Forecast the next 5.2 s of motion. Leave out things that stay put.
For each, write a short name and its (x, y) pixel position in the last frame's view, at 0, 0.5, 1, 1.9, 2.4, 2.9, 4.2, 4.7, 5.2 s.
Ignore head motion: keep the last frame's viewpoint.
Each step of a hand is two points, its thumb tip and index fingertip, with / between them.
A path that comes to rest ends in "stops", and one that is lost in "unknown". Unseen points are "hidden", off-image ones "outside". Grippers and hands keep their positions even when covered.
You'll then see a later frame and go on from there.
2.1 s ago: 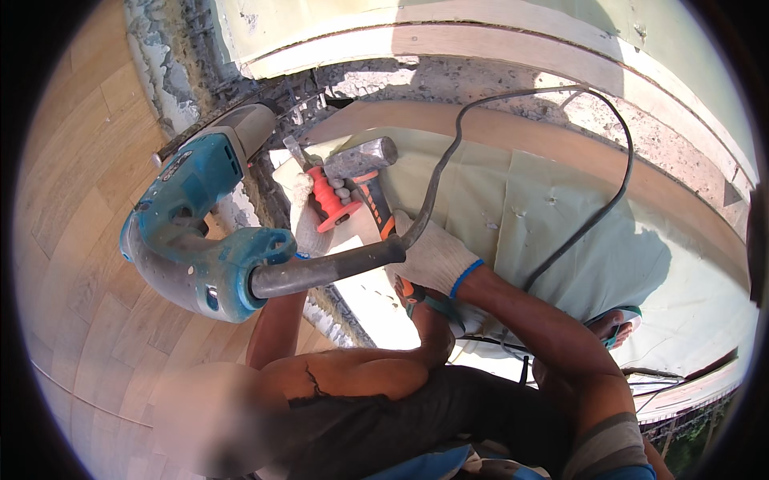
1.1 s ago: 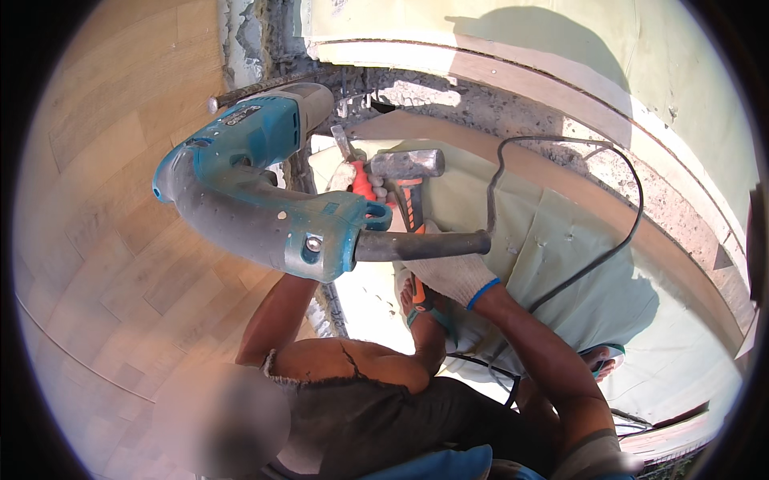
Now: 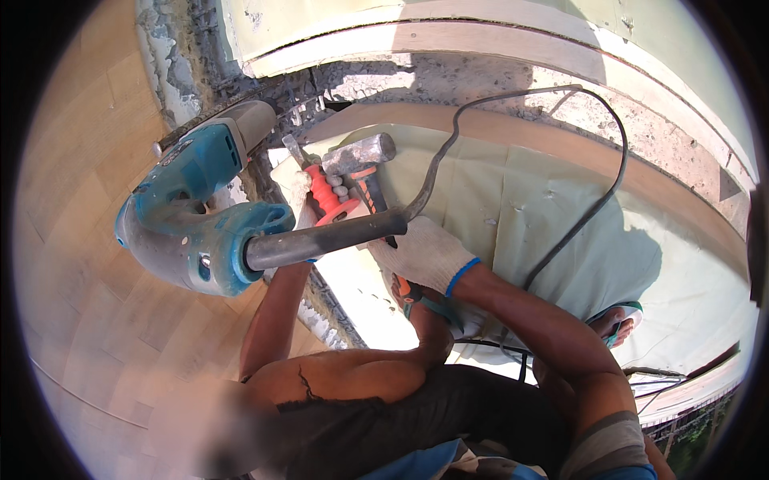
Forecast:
teal Makita power drill: (186, 198) (186, 198) (186, 198) (186, 198) (169, 178) (178, 157) (208, 113) (193, 126) (201, 115)
sledge hammer with orange and black handle: (373, 198) (379, 194) (392, 201) (391, 216) stops
chisel with orange-red guarded grip: (318, 185) (318, 162) (322, 187) (324, 197) (320, 208) (323, 205) (316, 213) (323, 210) (282, 232)
left hand: (298, 174)/(324, 172) (313, 174)/(336, 177) (322, 157)/(339, 153) (336, 155)/(351, 151) (331, 158)/(350, 158) (332, 156)/(353, 153) (324, 169)/(346, 165) (329, 171)/(351, 163) (238, 149)/(271, 93)
right hand: (374, 245)/(396, 234) (379, 247)/(400, 232) (386, 229)/(413, 219) (167, 226)/(108, 200) (180, 195)/(153, 110) (192, 195)/(182, 90) (207, 169)/(220, 73) (191, 206)/(237, 120) (201, 192)/(249, 131)

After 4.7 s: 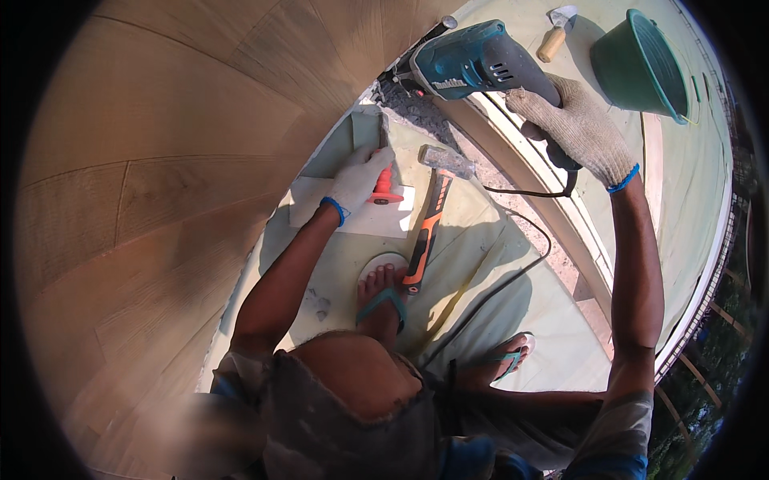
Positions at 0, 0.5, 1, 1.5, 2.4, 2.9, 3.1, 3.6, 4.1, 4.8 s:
teal Makita power drill: (483, 62) (483, 67) (478, 67) (485, 65) (475, 56) (503, 86) stops
sledge hammer with orange and black handle: (434, 208) (434, 208) (434, 208) (434, 208) (434, 208) (434, 208) (434, 208) (449, 216) (462, 219) (486, 233)
chisel with orange-red guarded grip: (383, 175) (401, 159) (401, 159) (401, 159) (401, 159) (401, 159) (401, 159) (405, 163) (414, 137) (435, 126)
left hand: (389, 154)/(387, 164) (400, 78)/(455, 88) (408, 76)/(468, 76) (402, 66)/(464, 53) (410, 69)/(475, 57) (439, 127)/(443, 124) (395, 155)/(379, 137) (414, 173)/(396, 176) (408, 119)/(417, 120) (409, 94)/(428, 102)
right hand: (508, 101)/(523, 109) (505, 102)/(515, 115) (514, 105)/(528, 114) (512, 110)/(519, 112) (521, 107)/(528, 111) (523, 165)/(543, 129) (434, 224)/(454, 205) (440, 196)/(433, 196) (447, 223)/(447, 218) (475, 235)/(464, 225)

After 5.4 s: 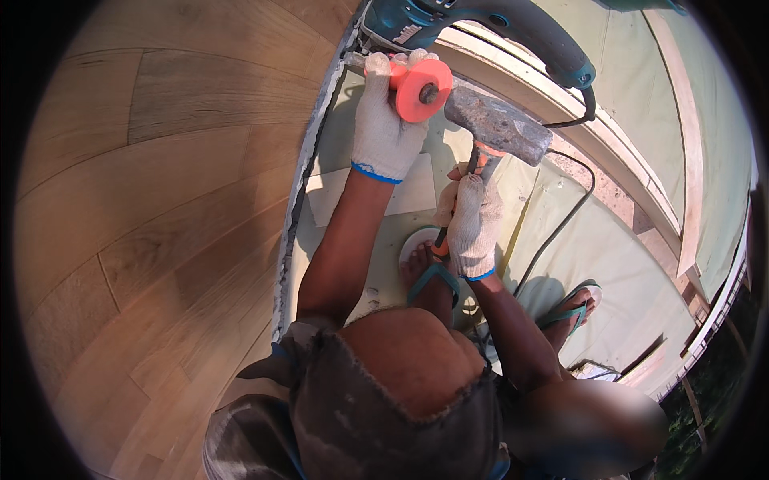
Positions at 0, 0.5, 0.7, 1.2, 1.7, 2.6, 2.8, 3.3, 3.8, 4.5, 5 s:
sledge hammer with orange and black handle: (478, 170) (492, 172) (496, 169) (477, 165) (514, 172) (512, 166) (519, 173) (518, 196) (509, 180) (486, 179) (493, 172)
chisel with orange-red guarded grip: (400, 77) (416, 73) (414, 73) (418, 73) (419, 67) (419, 68) (421, 73) (424, 74) (423, 83) (416, 79) (417, 78)
left hand: (376, 60)/(399, 63) (406, 55)/(421, 55) (408, 55)/(419, 55) (407, 50)/(417, 58) (406, 46)/(420, 54) (401, 52)/(415, 59) (408, 54)/(424, 63) (415, 56)/(426, 65) (420, 69)/(427, 77) stops
right hand: (466, 173)/(449, 173) (487, 177)/(462, 176) (490, 173)/(463, 173) (474, 167)/(449, 171) (508, 173)/(482, 169) (509, 165)/(481, 168) (515, 172)/(486, 170) (513, 184)/(483, 178) (519, 179)/(488, 180) (496, 174)/(467, 181) (501, 167)/(474, 177)

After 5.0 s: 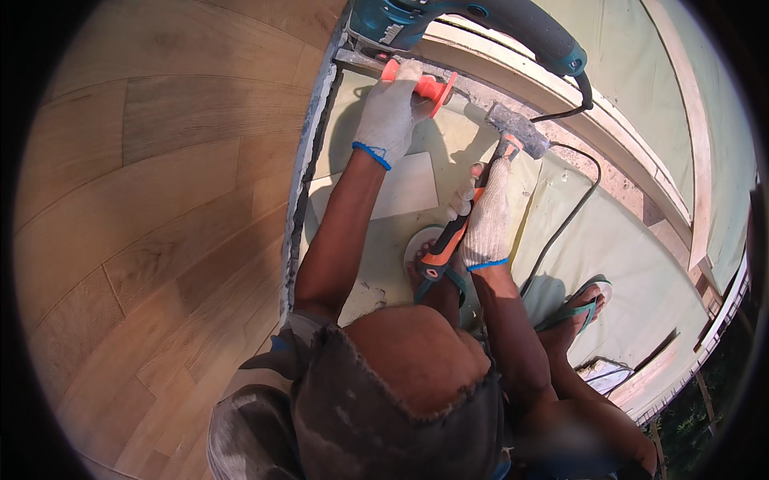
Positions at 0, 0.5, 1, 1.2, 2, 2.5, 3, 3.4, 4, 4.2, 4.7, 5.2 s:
sledge hammer with orange and black handle: (493, 170) (473, 173) (487, 168) (502, 177) (492, 176) (475, 178) (475, 159) (495, 175) (524, 175) (465, 166) (559, 208) (511, 174)
left hand: (411, 65)/(421, 76) (408, 68)/(416, 74) (405, 69)/(415, 77) (408, 80)/(418, 82) (406, 58)/(419, 70) (404, 59)/(416, 65) (406, 63)/(415, 65) (394, 60)/(405, 63) (388, 64)/(403, 62) stops
right hand: (501, 165)/(474, 176) (479, 167)/(453, 183) (492, 158)/(466, 171) (510, 166)/(482, 173) (496, 176)/(468, 180) (477, 182)/(448, 187) (478, 156)/(450, 166) (488, 169)/(460, 176) (524, 176)/(493, 174) (463, 168)/(442, 179) (545, 199)/(518, 187) (503, 176)/(478, 181)

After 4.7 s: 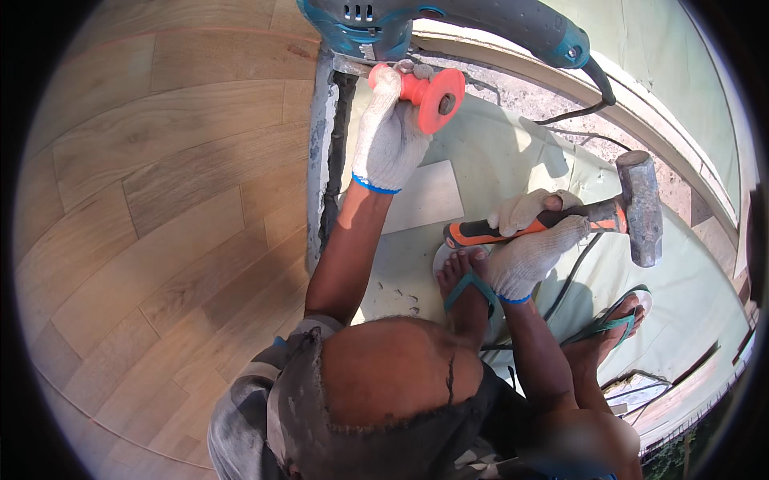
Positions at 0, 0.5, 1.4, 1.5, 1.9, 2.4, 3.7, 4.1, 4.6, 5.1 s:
sledge hammer with orange and black handle: (583, 218) (530, 180) (495, 182) (511, 189) (532, 179) (504, 179) (518, 171) (510, 189) stops
chisel with orange-red guarded grip: (405, 85) (393, 93) (385, 91) (389, 89) (386, 89) (387, 91) (405, 120) (401, 200) (412, 219) (412, 219)
left hand: (384, 75)/(396, 77) (381, 74)/(403, 72) (385, 74)/(409, 73) (384, 73)/(410, 73) (377, 73)/(408, 71) (379, 75)/(405, 74) (403, 90)/(428, 96) (423, 180)/(412, 191) (349, 59)/(359, 57) (350, 58)/(363, 64)
right hand: (565, 209)/(537, 195) (521, 182)/(496, 187) (493, 182)/(474, 188) (501, 187)/(480, 189) (535, 182)/(508, 182) (501, 184)/(484, 192) (513, 172)/(498, 189) (505, 181)/(508, 206) (492, 186)/(503, 196) (494, 186)/(504, 199)

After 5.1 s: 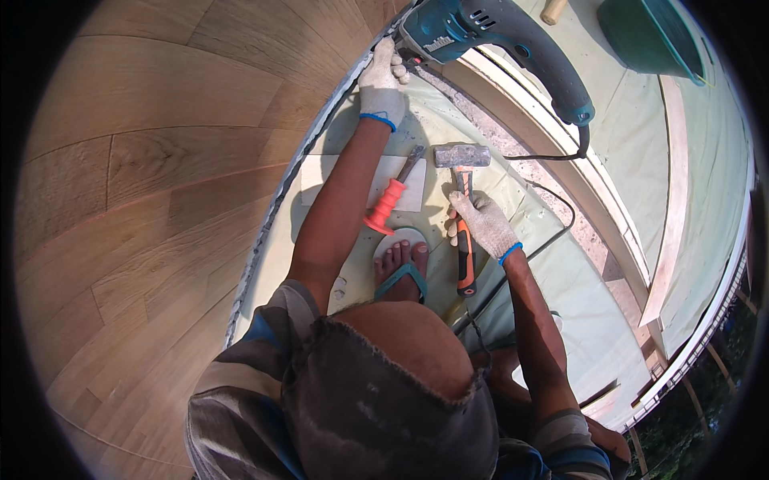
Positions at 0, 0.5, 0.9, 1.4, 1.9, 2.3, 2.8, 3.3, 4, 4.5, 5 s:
teal Makita power drill: (487, 26) (487, 26) (483, 31) (482, 27) (480, 22) (481, 25) (473, 22) (477, 24) (477, 23) (470, 22) (468, 25)
left hand: (384, 41)/(390, 52) (383, 40)/(389, 50) (388, 38)/(394, 51) (388, 41)/(397, 55) (388, 38)/(397, 54) (385, 41)/(402, 59) (382, 39)/(402, 62) (383, 41)/(394, 47) (370, 58)/(387, 65) (424, 95)/(417, 87) (391, 77)/(421, 74)
right hand: (453, 197)/(454, 211) (522, 65)/(563, 29) (527, 70)/(549, 40) (529, 68)/(550, 40) (525, 69)/(547, 41) (532, 63)/(548, 41) (526, 61)/(540, 37) (527, 62)/(541, 36) (527, 61)/(543, 35) (513, 69)/(528, 44) (525, 86)/(540, 68)

